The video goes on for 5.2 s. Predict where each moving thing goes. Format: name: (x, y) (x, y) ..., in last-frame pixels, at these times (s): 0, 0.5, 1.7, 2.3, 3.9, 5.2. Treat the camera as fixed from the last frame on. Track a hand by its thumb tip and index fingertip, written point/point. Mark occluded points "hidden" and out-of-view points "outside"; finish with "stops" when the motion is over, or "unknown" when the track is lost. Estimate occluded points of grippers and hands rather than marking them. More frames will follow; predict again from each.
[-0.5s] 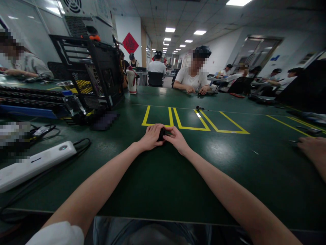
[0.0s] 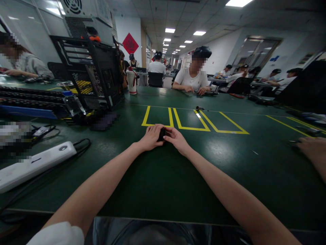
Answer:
black computer mouse: (161, 134) (162, 135) (165, 132) (172, 182) (73, 171) (164, 132)
left hand: (163, 141)/(166, 129) (163, 141)/(166, 128) (168, 137)/(163, 121) (171, 199)/(188, 179) (81, 172)/(81, 160) (166, 138)/(168, 125)
right hand: (164, 138)/(165, 129) (165, 137)/(165, 129) (169, 139)/(171, 130) (177, 195)/(172, 161) unknown

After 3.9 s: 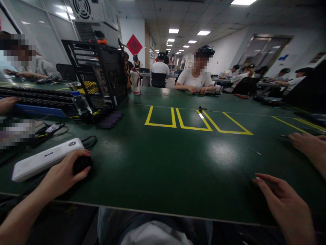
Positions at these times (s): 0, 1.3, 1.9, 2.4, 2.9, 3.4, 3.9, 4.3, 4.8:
black computer mouse: (81, 164) (167, 131) stops
left hand: (89, 166)/(88, 155) (168, 137)/(171, 124) (170, 139)/(172, 126) stops

